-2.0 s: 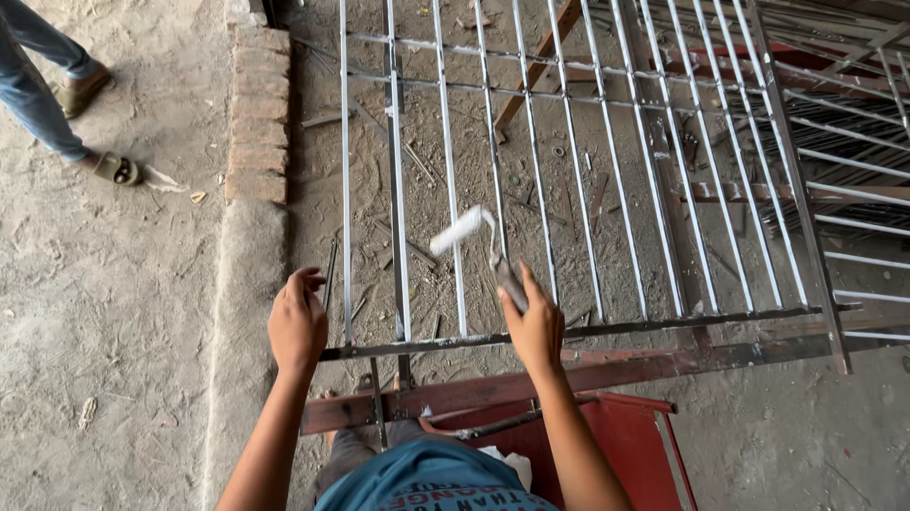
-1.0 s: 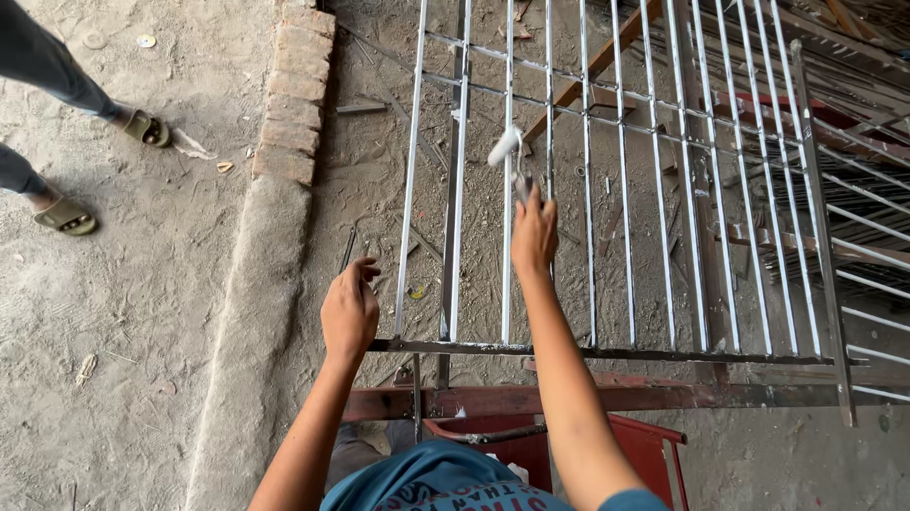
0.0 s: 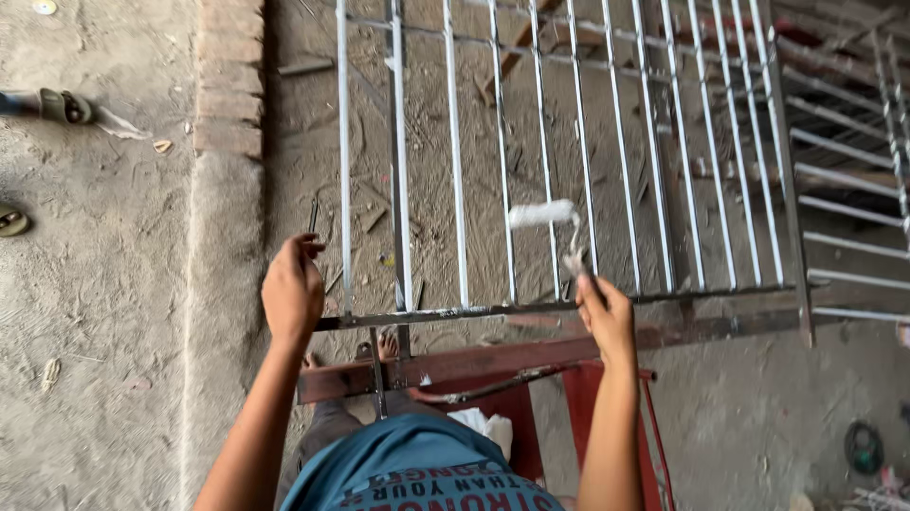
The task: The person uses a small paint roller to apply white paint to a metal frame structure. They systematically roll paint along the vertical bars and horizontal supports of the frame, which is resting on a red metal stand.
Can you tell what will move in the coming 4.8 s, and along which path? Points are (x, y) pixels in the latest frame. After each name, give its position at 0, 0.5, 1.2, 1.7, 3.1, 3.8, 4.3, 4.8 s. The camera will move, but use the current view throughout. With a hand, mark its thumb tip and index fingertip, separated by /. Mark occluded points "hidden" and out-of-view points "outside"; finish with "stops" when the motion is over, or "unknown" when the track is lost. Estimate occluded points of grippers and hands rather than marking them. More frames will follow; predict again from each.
small white paint roller: (566, 238) (535, 256) (545, 280) (540, 291) (520, 196) (490, 64) (522, 182) (501, 144)
right hand: (581, 279)/(575, 293) (555, 292)/(555, 283) (556, 318)/(562, 305) (553, 335)/(567, 322) (533, 236)/(535, 246) (499, 94)/(510, 105) (537, 224)/(554, 210) (504, 193)/(521, 167)

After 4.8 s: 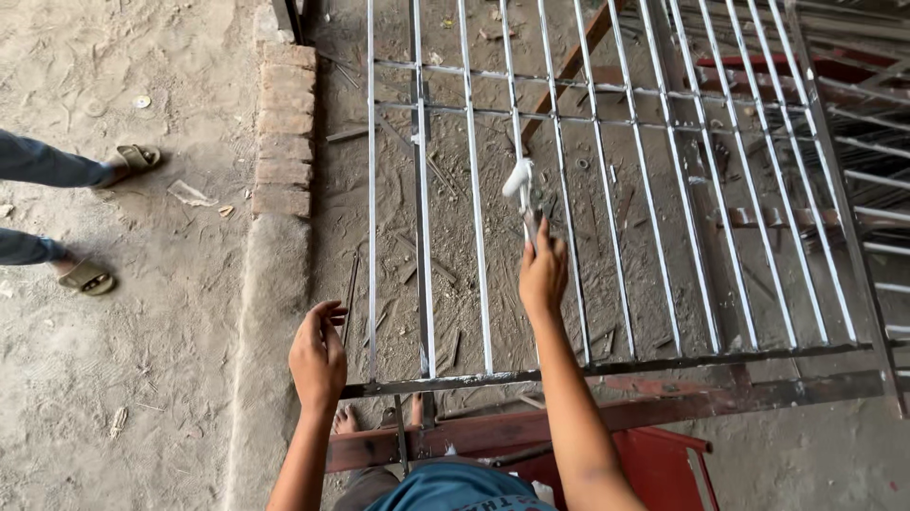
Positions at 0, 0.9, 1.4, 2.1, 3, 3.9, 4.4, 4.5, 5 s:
small white paint roller: (525, 197) (519, 155) (559, 163) (540, 213) (559, 387) (528, 152) (518, 127) (501, 130) (492, 175)
left hand: (325, 319)/(332, 303) (317, 322)/(324, 305) (318, 319)/(325, 304) (315, 321)/(324, 307) (321, 329)/(334, 314) (320, 331)/(328, 315) stops
right hand: (529, 245)/(546, 219) (531, 204)/(546, 179) (555, 211)/(575, 194) (556, 257)/(567, 232) (576, 449)/(587, 419) (543, 189)/(553, 170) (530, 182)/(539, 166) (514, 177)/(525, 157) (511, 218)/(520, 195)

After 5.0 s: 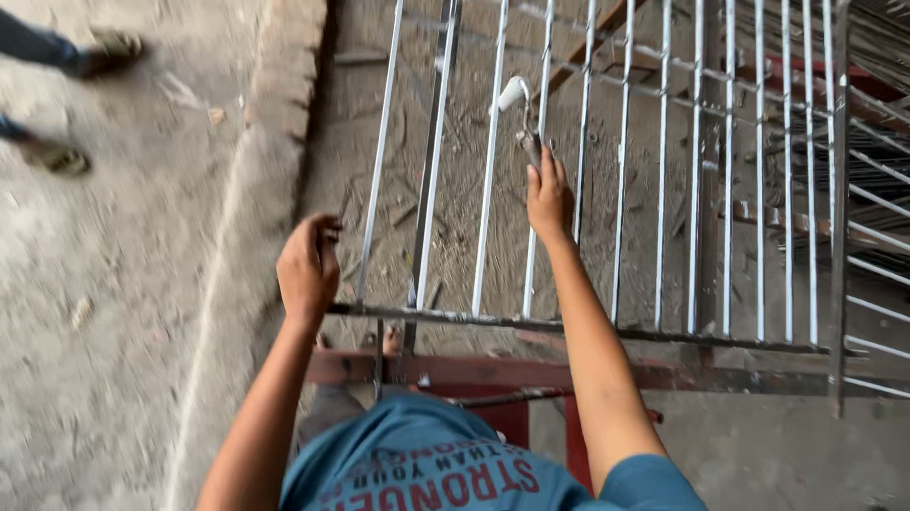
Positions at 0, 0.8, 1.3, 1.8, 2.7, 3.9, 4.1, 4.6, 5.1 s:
small white paint roller: (522, 116) (508, 326) (509, 266) (517, 110) (503, 235) (467, 154) (474, 90) (505, 34) (472, 50)
left hand: (322, 241)/(332, 224) (331, 234)/(345, 223) (326, 235)/(342, 223) (330, 231)/(341, 218) (329, 228)/(336, 216) stops
right hand: (532, 166)/(545, 144) (522, 383)/(534, 354) (519, 322)/(533, 296) (524, 155)/(538, 137) (521, 293)/(532, 272) (479, 205)/(492, 183) (484, 137)/(501, 118) (514, 95)/(518, 84) (488, 94)/(501, 72)

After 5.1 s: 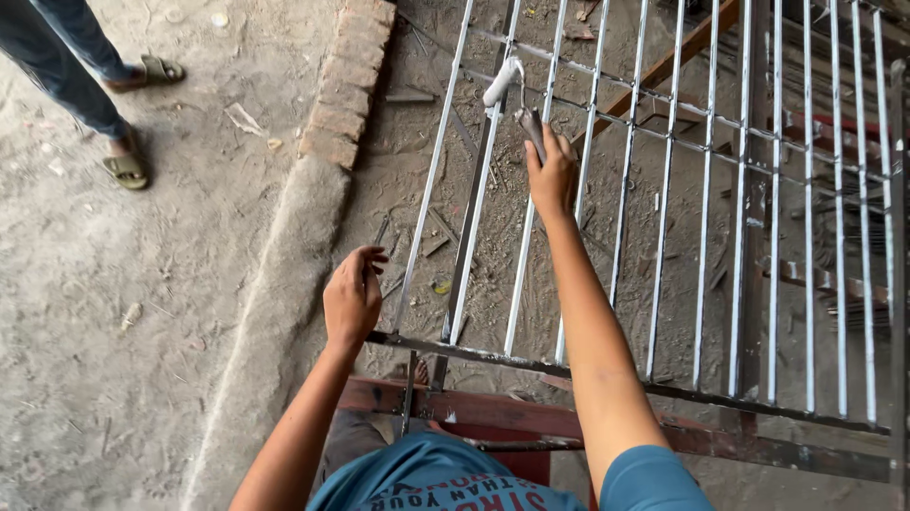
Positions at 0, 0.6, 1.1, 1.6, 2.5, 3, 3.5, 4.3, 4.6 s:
small white paint roller: (518, 104) (504, 221) (481, 360) (438, 333) (480, 92) (665, 275) (701, 346) (598, 390) (578, 378)
left hand: (368, 264)/(378, 251) (368, 274)/(375, 257) (367, 275)/(379, 263) (359, 276)/(369, 259) (367, 266)/(375, 251) (371, 266)/(381, 253) (367, 281)/(383, 264) (376, 254)/(388, 240) (379, 254)/(391, 236)
right hand: (530, 146)/(544, 125) (534, 267)/(539, 241) (518, 404)/(517, 372) (464, 386)/(476, 356) (487, 127)/(507, 109) (666, 334)/(650, 330) (683, 408)/(668, 394) (591, 443)/(615, 431) (574, 423)/(603, 411)

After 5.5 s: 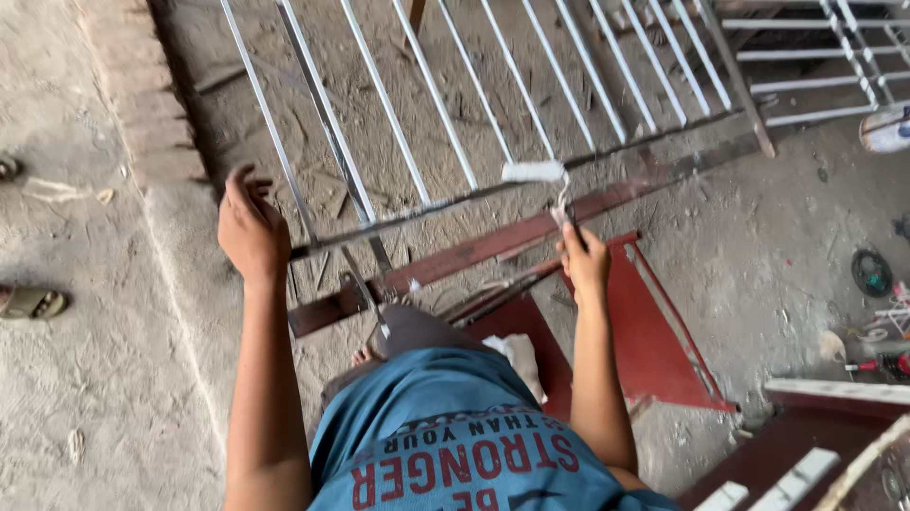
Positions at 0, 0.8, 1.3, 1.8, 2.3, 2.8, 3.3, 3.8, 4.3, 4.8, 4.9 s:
small white paint roller: (552, 192) (557, 201) (506, 106) (536, 175) (524, 135) (562, 166) (538, 127) (539, 109) (548, 175) (478, 49) (479, 50)
left hand: (246, 197)/(246, 168) (265, 204)/(267, 182) (257, 205)/(262, 182) (255, 207)/(261, 184) (245, 211)/(252, 187) (248, 214)/(256, 193) (246, 214)/(253, 192) (247, 215)/(252, 192) (247, 214)/(257, 192) (245, 218)/(252, 197) (242, 215)/(247, 193)
right hand: (566, 229)/(560, 236) (578, 233)/(583, 227) (526, 139)/(535, 141) (557, 201)/(560, 207) (546, 166)/(550, 170) (582, 209)/(597, 188) (555, 178)/(569, 157) (552, 156)/(565, 134) (575, 200)/(572, 202) (496, 78)/(504, 90) (496, 76)/(505, 85)

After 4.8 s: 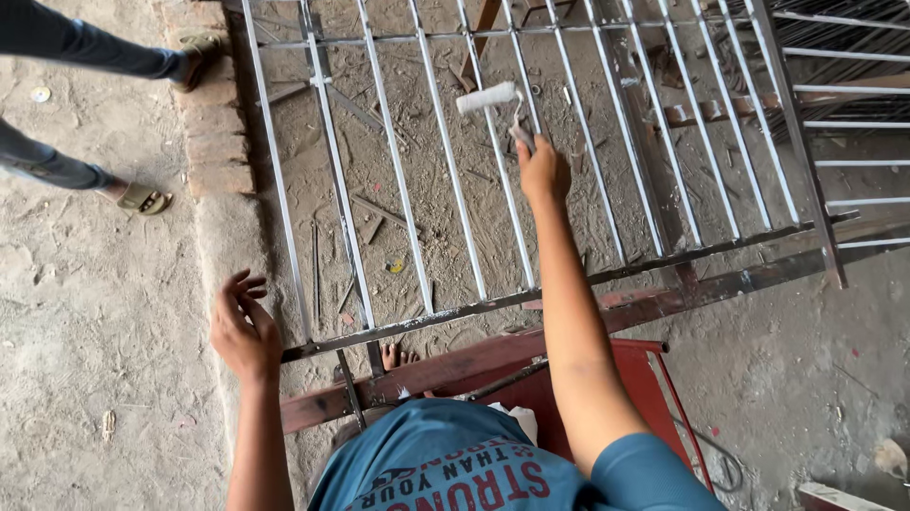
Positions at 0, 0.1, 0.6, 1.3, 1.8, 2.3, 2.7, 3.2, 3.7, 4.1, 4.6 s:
small white paint roller: (506, 111) (507, 112) (532, 187) (532, 171) (519, 113) (516, 98) (501, 103) (523, 111) (496, 59) (499, 126) (487, 56)
right hand: (522, 143)/(530, 154) (521, 142)/(532, 150) (558, 220)/(563, 227) (554, 204)/(558, 200) (530, 159)/(544, 134) (529, 146)/(542, 120) (521, 145)/(531, 118) (540, 149)/(540, 158) (504, 90)/(515, 95) (514, 159)/(528, 155) (499, 95)/(513, 84)

